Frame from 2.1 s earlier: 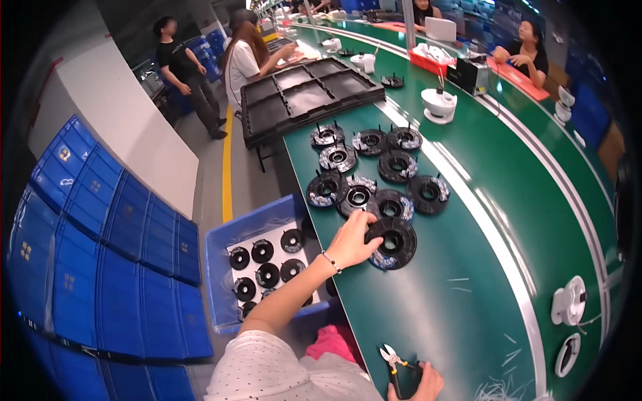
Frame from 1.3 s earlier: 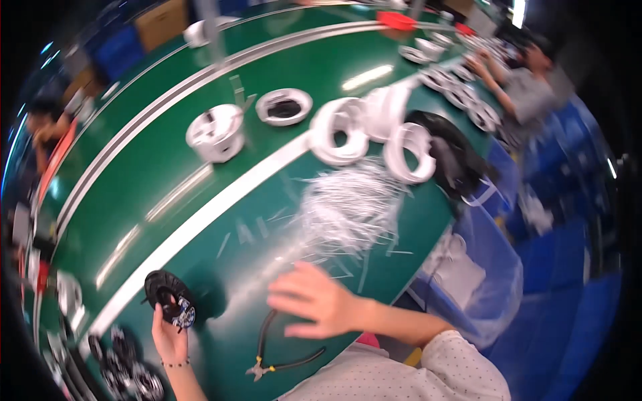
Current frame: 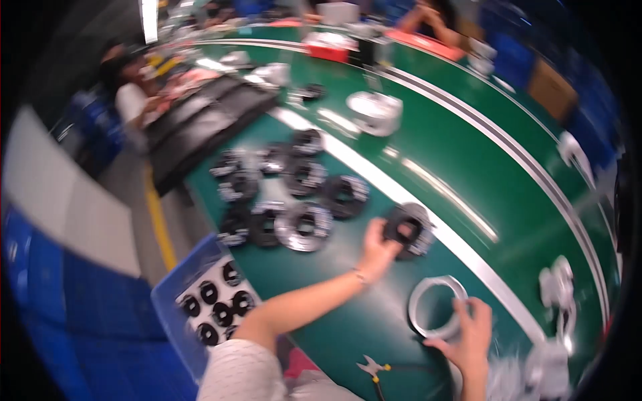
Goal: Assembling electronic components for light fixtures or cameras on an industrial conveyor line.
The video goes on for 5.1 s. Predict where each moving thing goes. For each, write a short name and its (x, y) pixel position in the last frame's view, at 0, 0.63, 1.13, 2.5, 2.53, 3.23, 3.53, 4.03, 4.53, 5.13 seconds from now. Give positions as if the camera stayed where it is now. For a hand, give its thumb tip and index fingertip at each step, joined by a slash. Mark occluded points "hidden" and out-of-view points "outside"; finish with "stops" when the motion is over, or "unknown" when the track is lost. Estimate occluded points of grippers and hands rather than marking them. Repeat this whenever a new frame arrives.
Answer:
black disc with circuit board: (408, 231) (413, 235) (415, 240) (406, 260) (406, 260) (458, 272) (462, 275) (487, 225) (555, 284) (555, 284)
white plastic ring: (438, 307) (443, 302) (445, 300) (401, 258) (401, 258) (457, 268) (462, 271) (488, 226) (556, 285) (556, 285)
black and yellow cutting pliers: (379, 373) (379, 373) (379, 373) (379, 373) (379, 373) (379, 373) (379, 373) (379, 373) (379, 373) (405, 368)
white camera base with wires: (375, 111) (375, 111) (375, 111) (375, 111) (375, 111) (375, 111) (375, 111) (375, 111) (375, 111) (488, 197)
left hand: (396, 244)/(391, 223) (404, 248)/(401, 226) (405, 250)/(401, 221) (377, 217)/(418, 234) (376, 217)/(418, 234) (442, 235)/(466, 245) (443, 245)/(468, 247) (472, 197)/(481, 202) (490, 216)/(502, 204) (475, 203)/(482, 195)
right hand: (431, 342)/(458, 306) (417, 333)/(457, 274) (425, 324)/(465, 264) (378, 284)/(431, 229) (378, 283)/(430, 229) (427, 290)/(484, 240) (425, 281)/(491, 252) (369, 367)/(399, 324) (394, 400)/(411, 364) (409, 383)/(427, 361)

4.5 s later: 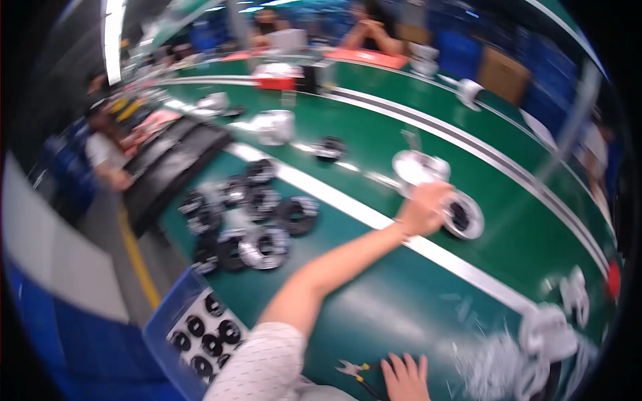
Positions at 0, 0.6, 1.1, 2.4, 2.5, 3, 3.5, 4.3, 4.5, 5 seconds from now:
black and yellow cutting pliers: (360, 374) (386, 366) (479, 303) (531, 305) (561, 323) (461, 366) (328, 358) (335, 366) stops
white camera base with wires: (420, 170) (429, 188) (413, 294) (421, 303) (421, 303) (416, 306) (465, 198) (470, 201) stops
black disc with circuit board: (329, 148) (329, 148) (329, 148) (329, 148) (329, 148) (329, 148) (329, 148) (409, 188) (408, 195) (377, 205)
white plastic ring: (542, 329) (542, 329) (542, 329) (542, 329) (542, 329) (542, 329) (542, 329) (542, 329) (530, 326) (389, 284)
left hand: (442, 208)/(450, 194) (428, 200)/(432, 192) (375, 314)/(376, 310) (421, 291)/(431, 287) (453, 330)/(480, 330) (402, 288)/(405, 285) (438, 187)/(443, 192) (396, 178)/(391, 163) (398, 190)/(399, 183) (365, 219)/(365, 201)
right hand: (383, 399)/(390, 360) (395, 381)/(407, 356) (485, 326)/(505, 296) (514, 321)/(538, 297) (535, 326)/(566, 308) (453, 369)/(475, 350) (359, 377)/(366, 351) (544, 320)/(542, 324) (539, 315)/(539, 321) (391, 328)/(393, 323)

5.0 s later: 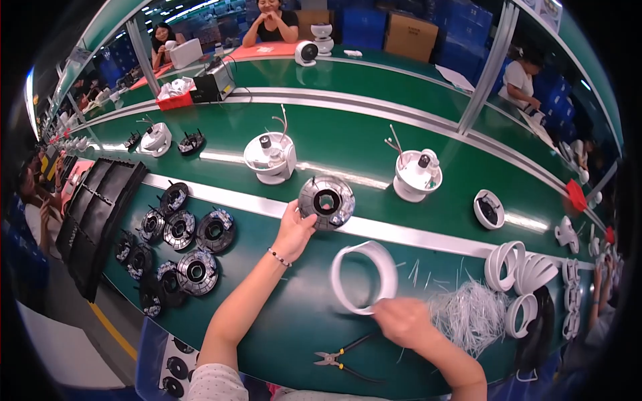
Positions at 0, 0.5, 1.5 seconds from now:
black disc with circuit board: (327, 203) (307, 196) (269, 230)
white plastic ring: (364, 278) (335, 294) (306, 235)
left hand: (316, 216)/(310, 198) (317, 215)/(307, 195) (278, 208)/(316, 212)
right hand: (380, 315)/(380, 311) (333, 329)/(342, 271) (293, 274)/(342, 205)

